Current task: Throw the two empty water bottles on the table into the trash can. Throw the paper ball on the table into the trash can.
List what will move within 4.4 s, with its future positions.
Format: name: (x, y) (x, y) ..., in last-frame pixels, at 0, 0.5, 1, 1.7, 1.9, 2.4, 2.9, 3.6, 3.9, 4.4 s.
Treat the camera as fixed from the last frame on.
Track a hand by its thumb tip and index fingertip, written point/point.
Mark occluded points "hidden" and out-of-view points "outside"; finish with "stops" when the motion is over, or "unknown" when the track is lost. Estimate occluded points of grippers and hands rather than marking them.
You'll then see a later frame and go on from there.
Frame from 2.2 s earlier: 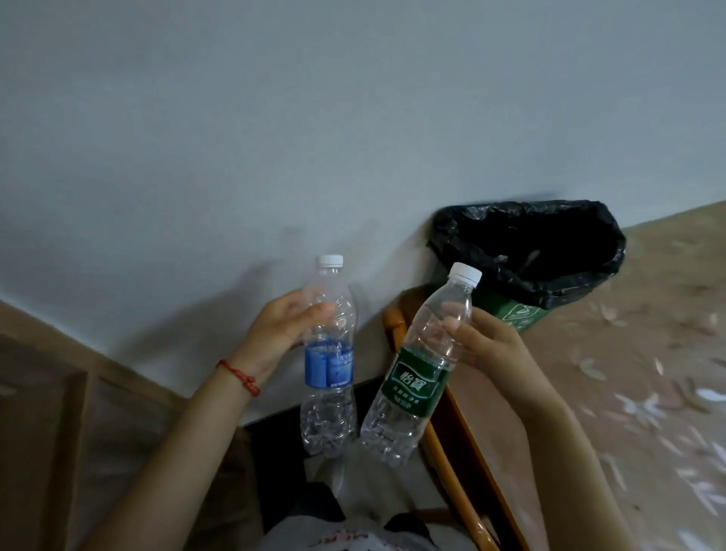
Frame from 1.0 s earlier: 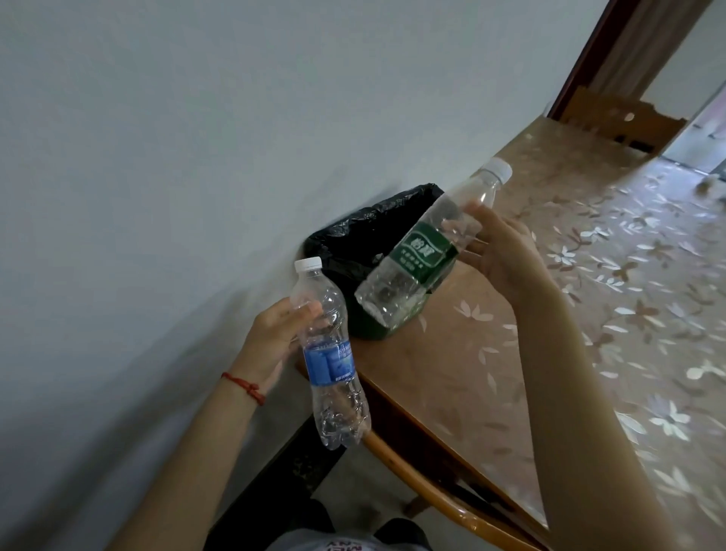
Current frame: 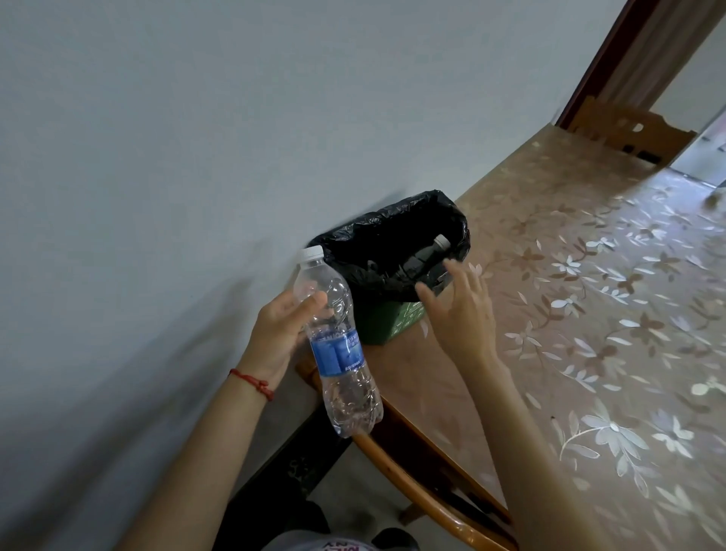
clear bottle with blue label: (337, 347) (354, 287) (364, 237) (358, 249) (358, 249) (358, 249) (358, 249) hidden hidden hidden
left hand: (328, 295)/(329, 287) (329, 235)/(329, 234) (335, 214)/(319, 220) (343, 298)/(329, 281) (363, 345)/(348, 316) (399, 377)/(389, 340) (466, 416)/(464, 374) outside outside outside
right hand: (420, 283)/(447, 258) (415, 395)/(434, 362) (410, 403)/(425, 371) (410, 394)/(422, 359) (410, 392)/(424, 360) (448, 405)/(471, 375) (535, 468)/(567, 458) outside outside unknown

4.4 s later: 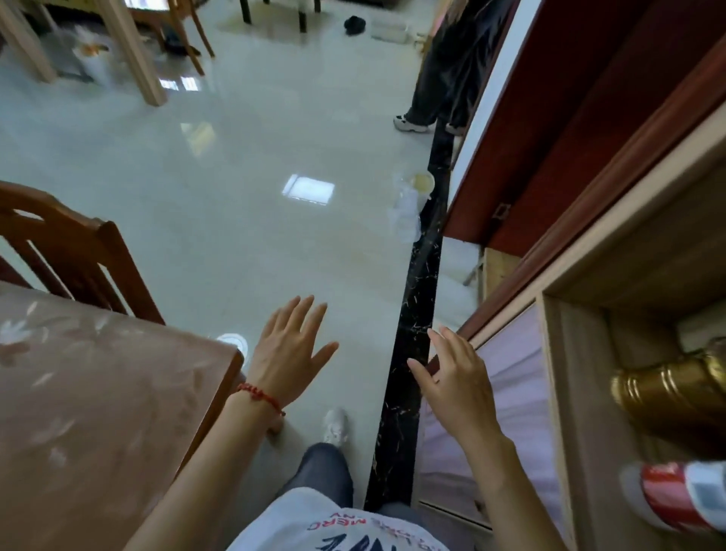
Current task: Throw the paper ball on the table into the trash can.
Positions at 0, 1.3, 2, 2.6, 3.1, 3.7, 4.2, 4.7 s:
left hand: (336, 340)/(315, 317) (308, 122)/(294, 132) (229, 71)/(219, 98) (127, 67)/(122, 98) (61, 27)/(57, 58) outside outside outside
right hand: (413, 358)/(429, 337) (356, 113)/(366, 112) (269, 68)/(272, 72) (167, 55)/(166, 55) (97, 12)/(99, 19) outside outside outside

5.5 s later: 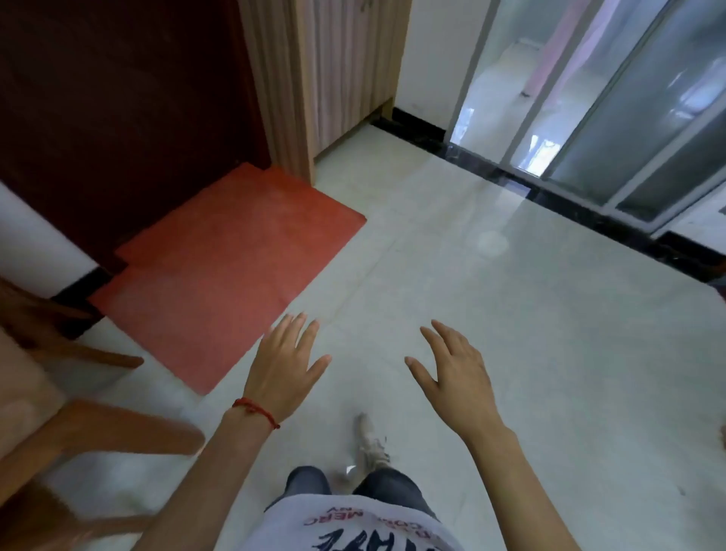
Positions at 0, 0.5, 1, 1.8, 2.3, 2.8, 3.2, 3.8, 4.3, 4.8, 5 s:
left hand: (327, 342)/(306, 342) (274, 291)/(250, 303) (208, 236)/(185, 254) (62, 173)/(57, 202) outside/(2, 213) outside outside outside outside outside outside
right hand: (409, 354)/(422, 333) (334, 263)/(336, 249) (266, 214)/(269, 204) (116, 151)/(116, 139) (13, 126)/(8, 135) outside outside outside outside outside outside

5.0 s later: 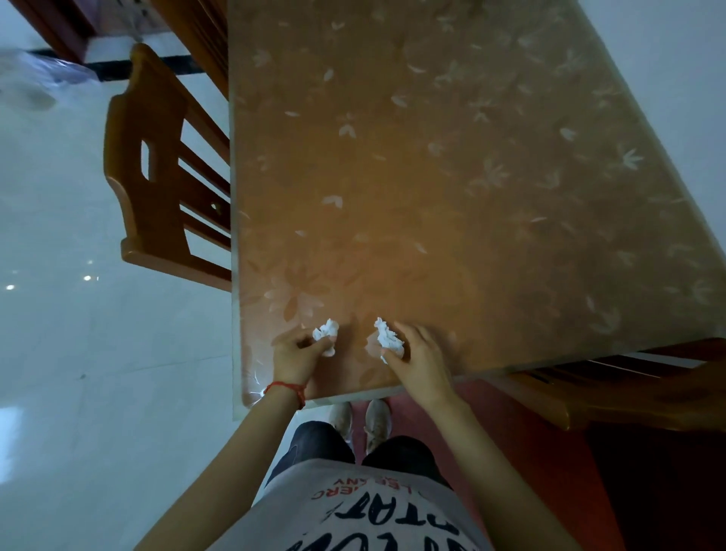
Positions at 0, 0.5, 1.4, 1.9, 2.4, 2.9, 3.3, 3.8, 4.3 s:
rounder crumpled white paper ball: (326, 335) (306, 358) (137, 476) outside outside outside outside outside outside
elongated crumpled white paper ball: (388, 337) (386, 341) (215, 402) (11, 539) outside outside outside outside outside
left hand: (333, 339)/(331, 342) (314, 358)/(312, 361) (142, 468)/(151, 468) outside outside outside outside outside outside
right hand: (384, 349)/(390, 320) (389, 344)/(383, 329) (196, 414)/(194, 406) outside outside outside outside outside outside

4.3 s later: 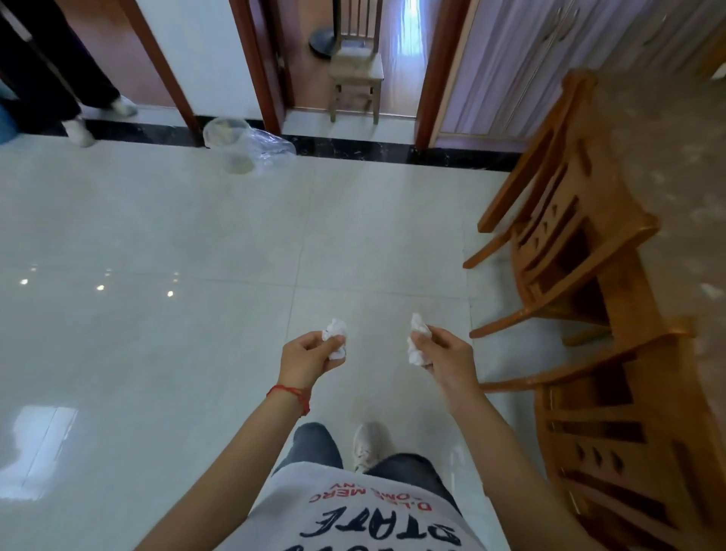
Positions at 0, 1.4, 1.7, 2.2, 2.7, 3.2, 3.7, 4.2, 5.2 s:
rounder crumpled white paper ball: (335, 339) (381, 48) (389, 23) outside outside outside outside outside outside
elongated crumpled white paper ball: (419, 340) (435, 51) (436, 25) outside outside (540, 5) outside outside outside
left hand: (341, 337)/(341, 340) (385, 46)/(385, 50) (392, 24)/(393, 23) outside outside outside outside outside outside
right hand: (411, 335)/(410, 332) (432, 43)/(431, 48) (434, 20)/(433, 22) outside outside (540, 4)/(539, 2) outside outside outside

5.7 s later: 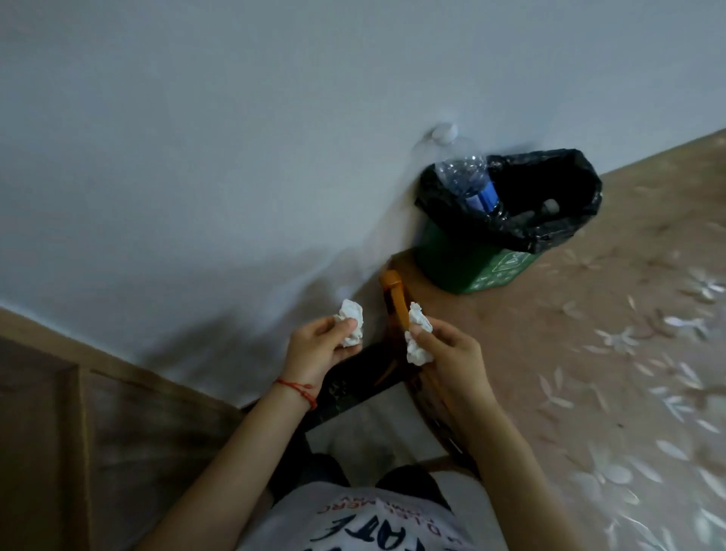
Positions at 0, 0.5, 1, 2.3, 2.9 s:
rounder crumpled white paper ball: (351, 323) (441, 294) (457, 257) (513, 202) (548, 179)
elongated crumpled white paper ball: (417, 334) (503, 320) (526, 264) hidden hidden
left hand: (354, 320)/(358, 324) (445, 291)/(447, 294) (461, 256)/(464, 258) (516, 204)/(519, 207) (552, 170)/(542, 169)
right hand: (410, 326)/(405, 326) (496, 314)/(494, 309) (521, 258)/(518, 254) (526, 275)/(538, 263) (517, 297)/(533, 278)

